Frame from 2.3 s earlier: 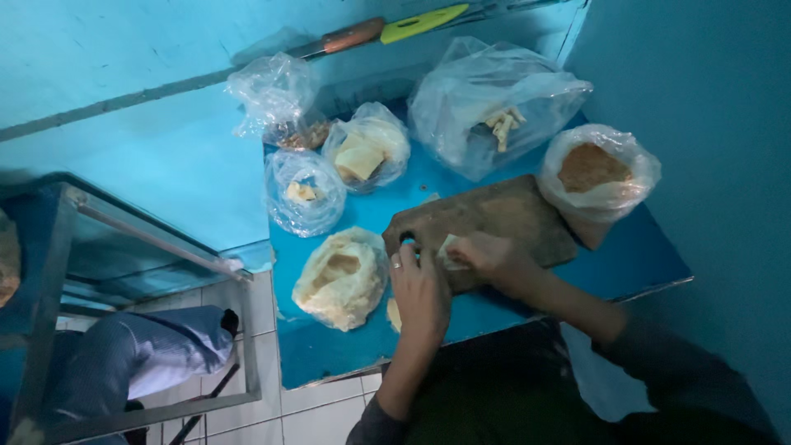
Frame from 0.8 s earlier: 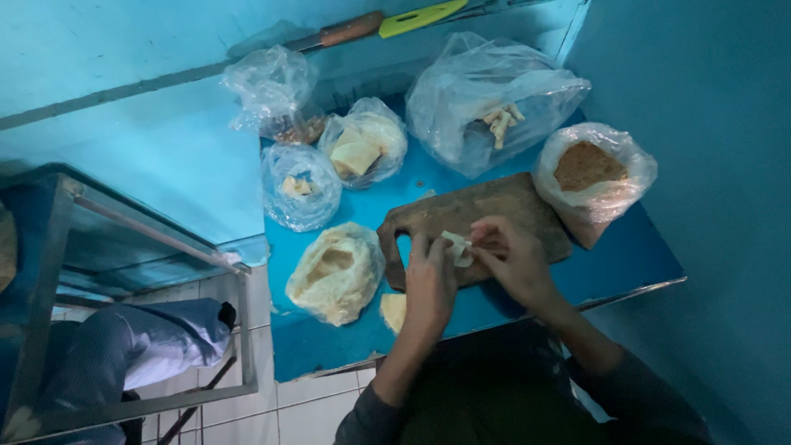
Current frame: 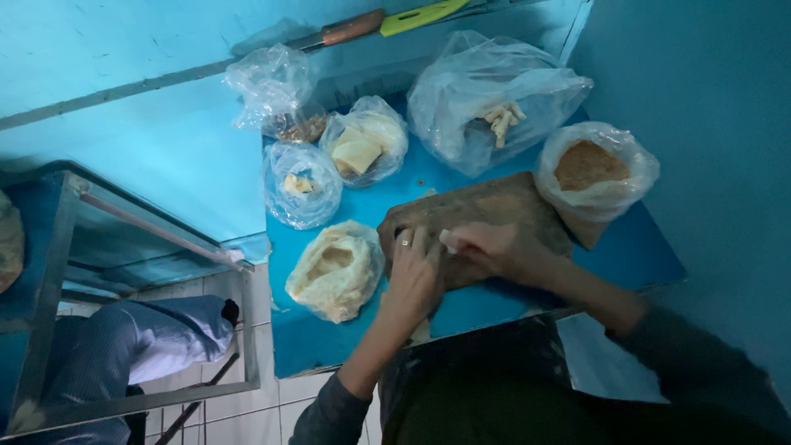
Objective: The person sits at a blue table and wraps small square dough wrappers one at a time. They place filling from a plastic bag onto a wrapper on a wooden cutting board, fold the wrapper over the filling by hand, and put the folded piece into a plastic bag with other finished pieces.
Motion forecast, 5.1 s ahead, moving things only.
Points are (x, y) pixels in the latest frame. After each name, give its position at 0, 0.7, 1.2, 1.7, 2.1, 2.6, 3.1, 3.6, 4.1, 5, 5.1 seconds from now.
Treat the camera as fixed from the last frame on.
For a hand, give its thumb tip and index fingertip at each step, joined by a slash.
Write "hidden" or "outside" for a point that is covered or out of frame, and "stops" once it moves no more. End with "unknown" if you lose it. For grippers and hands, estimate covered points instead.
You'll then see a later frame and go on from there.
filled dough wrapper roll: (447, 241) (447, 239) (447, 235) (447, 232) (443, 234) (453, 230) (450, 222) (450, 246) (450, 273) (457, 284) (457, 283)
left hand: (437, 267)/(441, 242) (434, 251)/(437, 228) (438, 242)/(437, 227) (443, 235)/(435, 224) (424, 223)/(416, 201) (405, 300)/(396, 286) (395, 328)/(389, 320) (434, 304)/(427, 286) (440, 284)/(436, 275) (452, 291)/(449, 281) (451, 292)/(449, 283)
right hand: (462, 256)/(450, 238) (461, 248)/(462, 230) (462, 244)/(462, 232) (451, 233)/(451, 222) (447, 223)/(439, 204) (460, 224)/(456, 209) (459, 212)/(447, 192) (444, 303)/(427, 269) (460, 280)/(454, 239) (470, 280)/(463, 244) (472, 283)/(468, 246)

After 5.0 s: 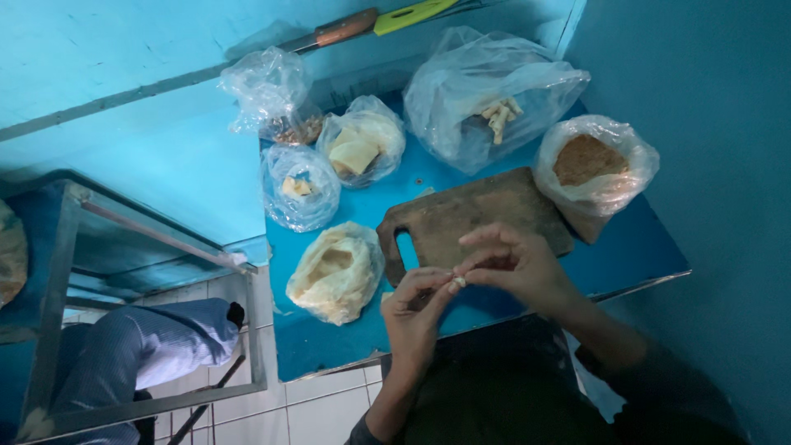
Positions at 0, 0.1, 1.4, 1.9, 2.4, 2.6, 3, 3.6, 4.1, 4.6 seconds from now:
small stack of dough wrappers: hidden hidden (422, 320) (419, 287) (499, 197) (424, 237) (425, 299) (501, 242) (461, 238) (446, 250)
left hand: (454, 289)/(450, 279) (453, 290)/(451, 281) (410, 319)/(414, 288) (411, 299)/(396, 277) (414, 331)/(405, 316) (423, 332)/(410, 310) (415, 330)/(407, 306) (414, 311)/(407, 297) (437, 280)/(421, 247) (429, 265)/(448, 260)
right hand: (471, 277)/(464, 242) (474, 281)/(469, 244) (540, 170)/(545, 128) (423, 297)/(411, 247) (503, 213)/(489, 188) (444, 225)/(429, 195) (441, 293)/(428, 265) (517, 249)/(513, 223) (492, 229)/(487, 205) (456, 272)/(455, 252)

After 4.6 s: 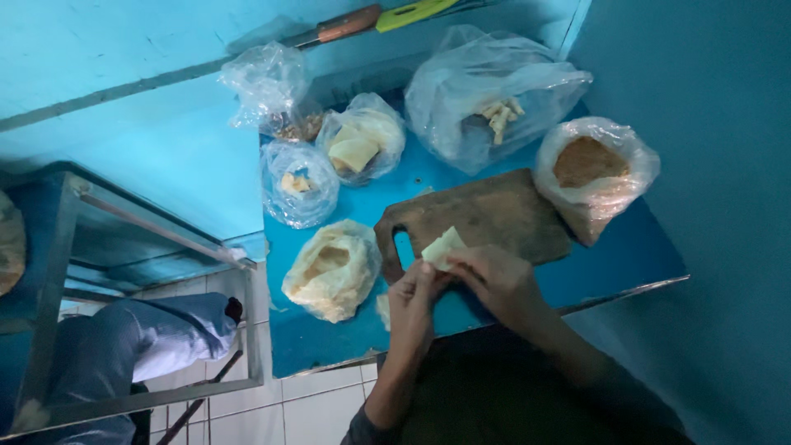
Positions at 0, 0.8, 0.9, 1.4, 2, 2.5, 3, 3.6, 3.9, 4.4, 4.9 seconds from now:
small stack of dough wrappers: (444, 250) (448, 269) (446, 271) (412, 290) (435, 276) (450, 286) (413, 300) (435, 304) (445, 298) hidden hidden
thin pale dough wrapper: hidden hidden hidden (490, 203) (446, 228) stops
thin pale dough wrapper: hidden hidden hidden hidden hidden hidden (494, 224) (463, 241) (459, 240) (457, 242) (466, 229)
left hand: (427, 265)/(446, 260) (449, 278)/(450, 278) (440, 278)/(445, 280) (396, 301)/(408, 294) (412, 296)/(432, 281) (437, 290)/(441, 282) (398, 305)/(403, 295) (424, 308)/(423, 298) (438, 308)/(430, 297) (448, 274)/(446, 243) (459, 274)/(458, 247)
right hand: (454, 272)/(453, 252) (469, 278)/(473, 239) (469, 277)/(473, 240) (496, 222)/(501, 209) (458, 294)/(454, 273) (474, 271)/(470, 249) (511, 224)/(510, 204) (483, 265)/(473, 250) (475, 279)/(470, 247) (470, 251)/(457, 236) (364, 261)/(366, 255)

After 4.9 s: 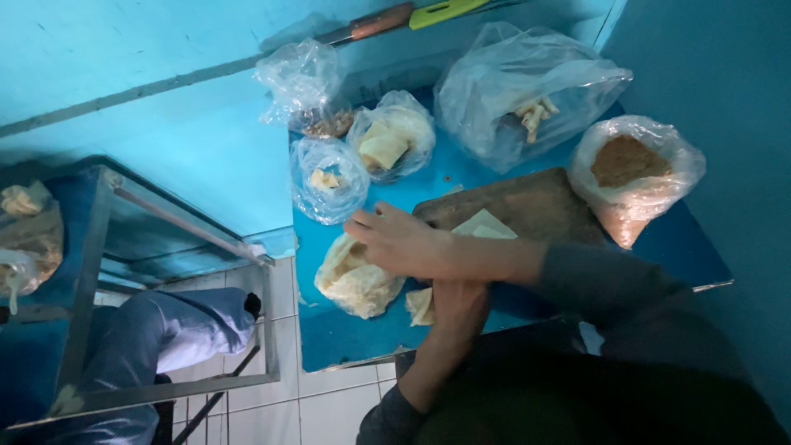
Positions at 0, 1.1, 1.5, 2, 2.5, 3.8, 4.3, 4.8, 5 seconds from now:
thin pale dough wrapper: (488, 230) (483, 242) (484, 242) (481, 245) stops
left hand: (480, 275)/(480, 248) (476, 271)/(474, 244) (474, 270)/(472, 245) (442, 272)/(439, 257) (453, 259)/(447, 249) (459, 259)/(454, 254) (457, 262)/(453, 248) stops
right hand: (386, 260)/(388, 254) (505, 233)/(479, 200) (573, 196)/(556, 157) (594, 183)/(579, 123) (599, 168)/(638, 105) (616, 174)/(623, 113) (604, 167)/(643, 105) (479, 254)/(474, 218) (485, 251)/(485, 204)

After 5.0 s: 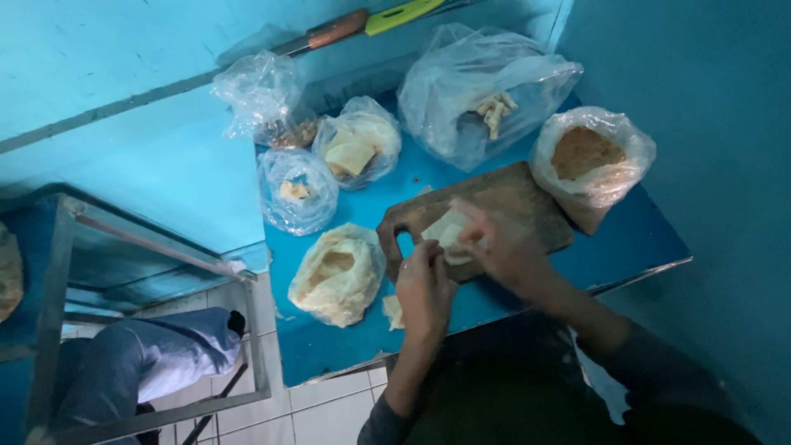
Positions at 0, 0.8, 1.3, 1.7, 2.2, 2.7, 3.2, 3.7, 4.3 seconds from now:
thin pale dough wrapper: (454, 241) (453, 237) (450, 236) (448, 228) (445, 231) (446, 224) stops
left hand: (440, 257)/(435, 244) (449, 252)/(444, 241) (443, 273)/(440, 253) (443, 248)/(437, 239) (437, 248)/(435, 242) (441, 236)/(438, 212) (440, 241)/(438, 231) (439, 243)/(442, 231) (442, 232)/(438, 222)
right hand: (463, 248)/(458, 202) (469, 249)/(470, 202) (470, 256)/(458, 226) (457, 236)/(444, 206) (461, 239)/(447, 215) (454, 231)/(445, 206) (456, 240)/(448, 219) (456, 235)/(454, 211) (456, 228)/(453, 205)

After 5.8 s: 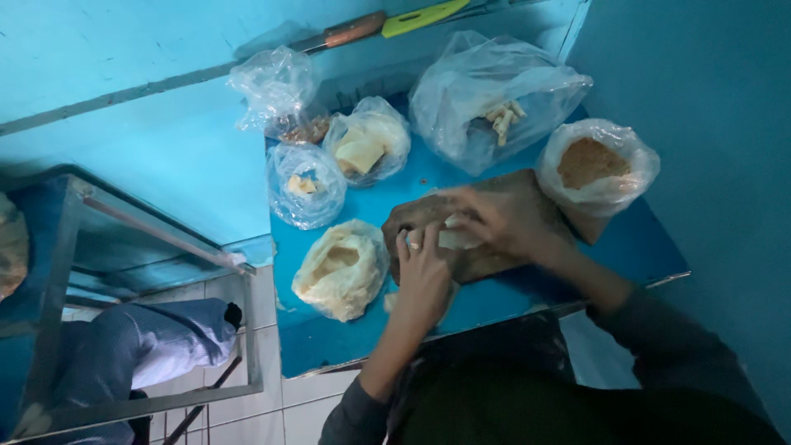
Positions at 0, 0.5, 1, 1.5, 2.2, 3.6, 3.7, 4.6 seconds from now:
thin pale dough wrapper: (454, 221) (477, 211) (459, 257) (457, 275) (447, 280) (456, 279) (457, 276) (455, 272)
left hand: (443, 271)/(449, 255) (446, 272)/(462, 249) (445, 268)/(442, 240) (443, 282)/(439, 276) (447, 297)/(450, 276) (453, 296)/(451, 277) (452, 293)/(448, 268) (444, 251)/(437, 251)
right hand: (458, 221)/(448, 191) (486, 213)/(475, 175) (476, 261)/(461, 220) (464, 268)/(451, 243) (458, 267)/(443, 239) (473, 281)/(465, 267) stops

